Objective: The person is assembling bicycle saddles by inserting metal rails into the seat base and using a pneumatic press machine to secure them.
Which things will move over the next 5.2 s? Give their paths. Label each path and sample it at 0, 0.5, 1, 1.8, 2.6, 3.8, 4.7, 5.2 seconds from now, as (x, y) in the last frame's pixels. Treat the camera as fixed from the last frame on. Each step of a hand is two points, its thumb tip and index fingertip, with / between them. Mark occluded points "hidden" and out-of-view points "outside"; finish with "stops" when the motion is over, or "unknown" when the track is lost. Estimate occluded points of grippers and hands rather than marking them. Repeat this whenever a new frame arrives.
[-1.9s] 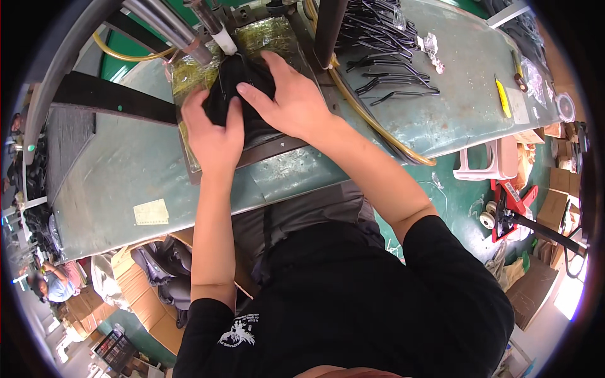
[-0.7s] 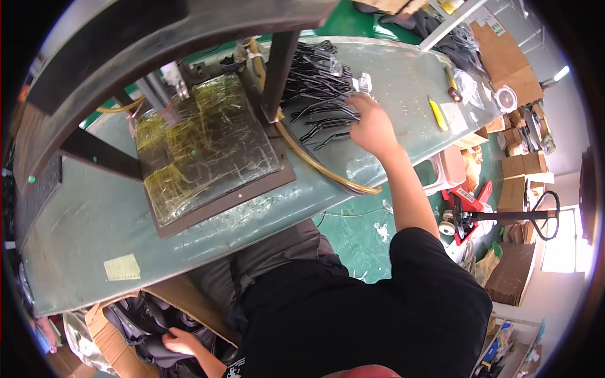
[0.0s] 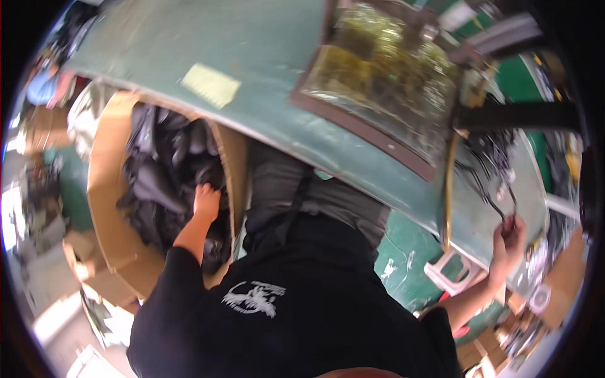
black bicycle saddle: (210, 180) (302, 123) (342, 159) (352, 217) (389, 115) (409, 86) hidden hidden
black bent metal saddle rail: (501, 203) (482, 185) (415, 213) (354, 244) (406, 109) (425, 81) hidden hidden
left hand: (215, 209)/(213, 195) (305, 150)/(334, 107) (333, 133)/(330, 107) (327, 204)/(348, 188) (362, 87)/(366, 84) (384, 75)/(383, 47) (242, 113)/(247, 103) (236, 206)/(232, 210)
right hand: (499, 229)/(514, 213) (470, 206)/(491, 171) (429, 205)/(432, 190) (366, 239)/(365, 228) (391, 137)/(421, 112) (430, 102)/(445, 93) (531, 150)/(535, 167) (476, 205)/(489, 184)

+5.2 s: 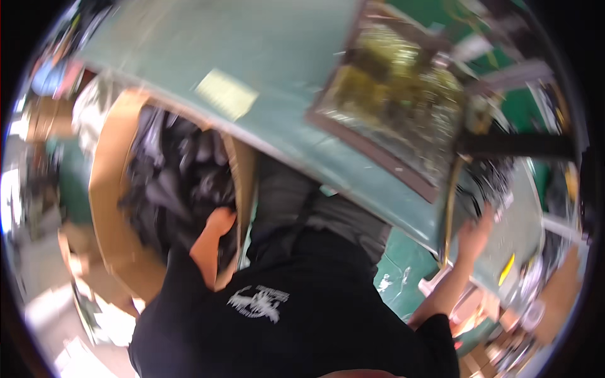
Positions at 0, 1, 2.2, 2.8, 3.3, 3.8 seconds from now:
black bicycle saddle with green sticker: hidden (148, 124) (341, 219) (356, 233) (356, 239) (378, 214)
black bent metal saddle rail: (478, 202) (491, 208) (372, 244) (367, 257) (360, 266) (386, 212)
left hand: (235, 215)/(231, 218) (112, 191)/(106, 129) (316, 206)/(316, 196) (337, 222)/(349, 201) (337, 236)/(355, 215) (351, 192)/(361, 175)
right hand: (472, 222)/(486, 203) (489, 232)/(505, 213) (386, 238)/(386, 223) (381, 250)/(381, 237) (366, 264)/(367, 250) (389, 216)/(412, 187)

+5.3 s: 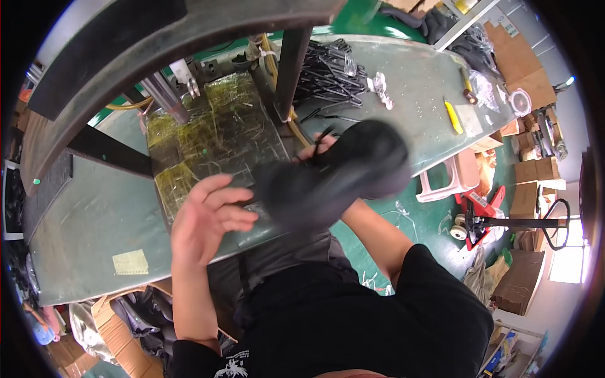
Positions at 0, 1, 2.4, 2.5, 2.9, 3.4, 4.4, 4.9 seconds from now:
black bicycle saddle: hidden hidden (128, 282) (149, 252) (181, 253) (241, 269) (260, 275) (225, 205)
black bent metal saddle rail: (333, 115) hidden (294, 160) (299, 162) (301, 177) (259, 279) (265, 301) (223, 194)
left hand: (199, 203)/(225, 181) (208, 318)/(199, 326) (140, 302)/(138, 270) (169, 267)/(174, 240) (168, 249)/(146, 213) (217, 270)/(206, 259) (247, 293)/(252, 258) (202, 214)/(207, 196)
right hand: (307, 157)/(306, 139) (373, 142)/(362, 115) (325, 176)/(308, 140) (329, 181)/(312, 144) (330, 202)/(320, 159) (274, 253)/(263, 249) (276, 291)/(268, 287) (235, 212)/(235, 158)

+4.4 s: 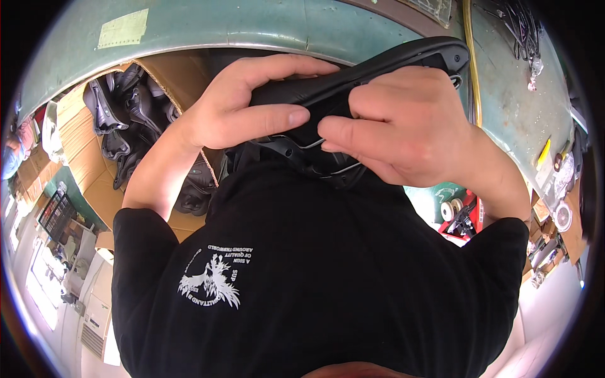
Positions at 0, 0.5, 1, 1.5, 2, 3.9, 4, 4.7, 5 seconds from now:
black bicycle saddle: (331, 104) outside hidden outside (484, 98) hidden hidden hidden hidden
black bicycle saddle with green sticker: hidden hidden hidden hidden hidden (73, 110) (79, 93) outside outside
black bent metal saddle rail: (340, 156) outside hidden hidden (480, 35) hidden hidden hidden hidden
black bent metal saddle rail: hidden hidden hidden hidden hidden hidden hidden (535, 106) (499, 84)
left hand: (295, 119)/(328, 73) outside unknown
right hand: (341, 143)/(341, 131) outside unknown

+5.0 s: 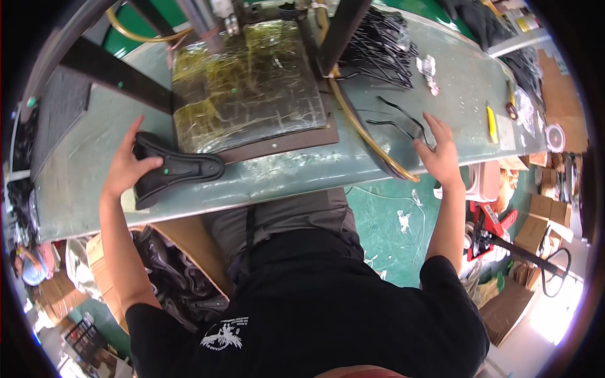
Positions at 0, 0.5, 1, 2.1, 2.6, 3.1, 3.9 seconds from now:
black bicycle saddle with green sticker: (168, 170) (236, 221) (246, 239) (279, 235) (280, 236) (253, 131) (246, 87)
black bent metal saddle rail: (402, 123) (315, 111) (306, 109) (289, 256) (288, 258) (253, 123) (244, 71)
left hand: (153, 160)/(139, 119) (205, 231)/(196, 207) (207, 256)/(216, 228) (253, 232)/(264, 210) (258, 236)/(276, 210) (218, 137)/(218, 126) (229, 86)/(213, 83)
right hand: (420, 137)/(428, 114) (328, 136)/(333, 113) (313, 131)/(331, 105) (301, 244)/(288, 235) (298, 246)/(287, 237) (261, 140)/(270, 97) (243, 86)/(279, 52)

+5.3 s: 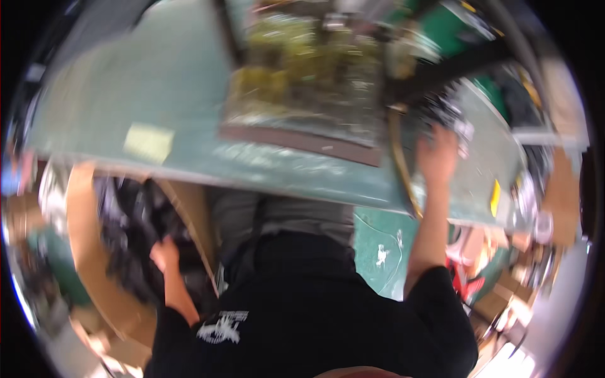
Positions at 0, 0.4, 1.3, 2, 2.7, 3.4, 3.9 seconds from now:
black bicycle saddle with green sticker: hidden (190, 255) (133, 231) (256, 156) (303, 194) (308, 234) (316, 234)
black bent metal saddle rail: hidden (441, 136) (462, 170) (418, 169) (344, 227) (312, 260) (314, 262)
left hand: (167, 237)/(162, 246) (216, 263)/(201, 257) (107, 255)/(105, 226) (204, 189)/(229, 205) (284, 184)/(277, 164) (280, 223)/(294, 210) (296, 234)/(310, 215)
right hand: (426, 138)/(434, 126) (452, 144)/(454, 138) (455, 190)/(462, 168) (435, 176)/(431, 159) (358, 215)/(358, 202) (324, 251)/(319, 240) (317, 255)/(315, 245)

